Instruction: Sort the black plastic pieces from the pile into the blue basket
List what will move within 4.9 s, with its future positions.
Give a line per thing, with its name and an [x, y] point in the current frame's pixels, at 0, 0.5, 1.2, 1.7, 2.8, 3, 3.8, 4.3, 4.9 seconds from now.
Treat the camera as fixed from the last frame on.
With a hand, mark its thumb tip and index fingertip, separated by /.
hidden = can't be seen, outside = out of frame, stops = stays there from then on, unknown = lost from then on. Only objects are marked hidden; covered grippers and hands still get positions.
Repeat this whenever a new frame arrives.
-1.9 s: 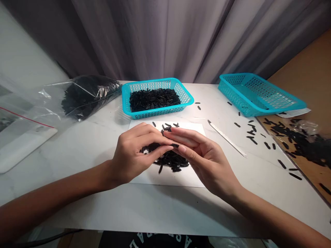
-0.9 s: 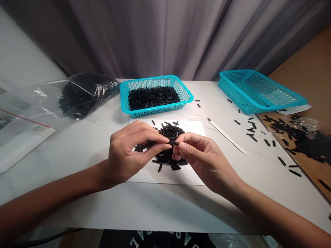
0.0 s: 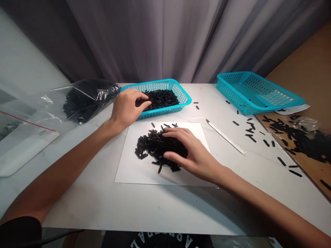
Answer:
small stack of black plastic pieces: hidden hidden [173, 136] [176, 134] [177, 135] [178, 135] [172, 122] [178, 131] [180, 130]
left hand: [152, 102]/[150, 102] [157, 144]/[160, 144] [173, 138]/[171, 137] [174, 136]/[172, 135] [175, 136]/[172, 139] [176, 136]/[174, 139] [171, 125]/[170, 123] [177, 138]/[179, 129] [174, 134]/[174, 128]
right hand: [164, 154]/[162, 137] [169, 147]/[167, 139] [176, 138]/[175, 135] [179, 136]/[179, 134] [178, 140]/[182, 136] [178, 138]/[181, 137] [172, 118]/[166, 114] [180, 135]/[180, 129] [184, 133]/[187, 128]

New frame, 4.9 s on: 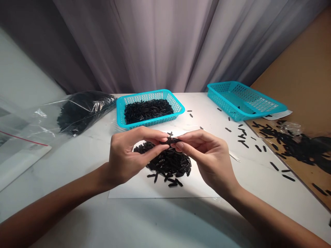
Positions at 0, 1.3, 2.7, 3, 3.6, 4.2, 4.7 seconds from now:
right hand: [176, 144]/[179, 140] [175, 149]/[178, 143] [176, 139]/[175, 141] [174, 140]/[175, 144] [174, 143]/[176, 148] [172, 143]/[172, 148] [182, 156]/[175, 157]

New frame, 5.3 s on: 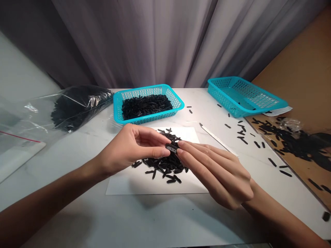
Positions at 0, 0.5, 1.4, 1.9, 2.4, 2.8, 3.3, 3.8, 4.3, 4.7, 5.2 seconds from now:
small stack of black plastic pieces: [172, 147] [175, 157] [143, 108] hidden hidden hidden hidden hidden hidden hidden hidden
black plastic piece: hidden hidden hidden hidden hidden [147, 103] [140, 109] [140, 105] [144, 106] [143, 106] hidden
left hand: [172, 153]/[171, 144] [172, 163]/[174, 152] [148, 113]/[144, 106] [138, 111]/[137, 103] [136, 108]/[132, 103] [138, 102]/[136, 98] [142, 104]/[136, 99] [135, 103]/[137, 105] [138, 109]/[141, 107] [138, 109]/[139, 107] [154, 133]/[157, 121]
right hand: [190, 167]/[179, 158] [199, 177]/[176, 166] [165, 95]/[161, 96] [160, 117]/[157, 119] [141, 130]/[143, 130] [147, 106]/[145, 101] [141, 111]/[138, 112] [142, 108]/[143, 109] [145, 115]/[149, 107] [143, 116]/[149, 108] [152, 97]/[151, 98]

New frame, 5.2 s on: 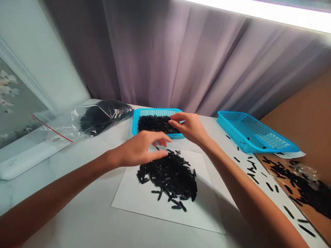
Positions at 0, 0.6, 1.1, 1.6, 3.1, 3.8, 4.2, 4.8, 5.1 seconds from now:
left hand: [169, 152]/[172, 142] [159, 205]/[170, 152] [164, 207]/[170, 151] [154, 145]/[159, 137] [165, 154]/[166, 153] [163, 151]/[164, 148] [164, 153]/[166, 149] [160, 123]/[157, 126] [169, 151]/[166, 150]
right hand: [170, 121]/[169, 121] [169, 171]/[164, 151] [168, 208]/[167, 152] [154, 196]/[155, 152] [166, 148]/[168, 154] [166, 149]/[169, 155] [168, 148]/[169, 151] [170, 147]/[169, 152] [172, 145]/[172, 151]

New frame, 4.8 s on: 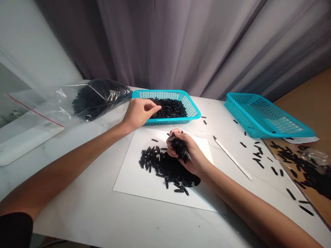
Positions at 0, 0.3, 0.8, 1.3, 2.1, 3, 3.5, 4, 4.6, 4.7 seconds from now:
left hand: [162, 105]/[159, 109] [173, 137]/[169, 136] [173, 134]/[173, 135] [175, 131]/[174, 130] [173, 138]/[178, 133] [172, 131]/[173, 131] [170, 132]/[172, 129] [155, 110]/[156, 108] [171, 138]/[173, 137] [172, 136]/[173, 136]

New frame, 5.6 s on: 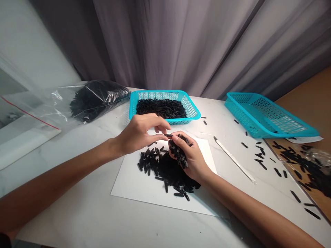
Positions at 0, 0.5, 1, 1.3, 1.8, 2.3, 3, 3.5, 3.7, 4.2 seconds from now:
white pointed stick: [235, 160] [235, 160] [235, 160] [235, 160] [235, 160] [235, 160] [236, 150] [237, 141] [247, 142] [231, 169]
left hand: [170, 137]/[170, 132] [168, 134]/[169, 130] [169, 132]/[170, 134] [166, 131]/[166, 134] [169, 133]/[168, 135] [168, 133]/[167, 137] [169, 133]/[168, 136] [170, 134]/[169, 137] [171, 134]/[170, 137] [173, 135]/[172, 140]
right hand: [172, 134]/[171, 140] [172, 134]/[172, 138] [173, 134]/[172, 139] [169, 137]/[168, 139] [196, 132]/[182, 130] [216, 144]/[209, 137] [200, 128]/[203, 129] [208, 120]/[204, 112] [207, 117]/[191, 128] [180, 140]/[186, 141]

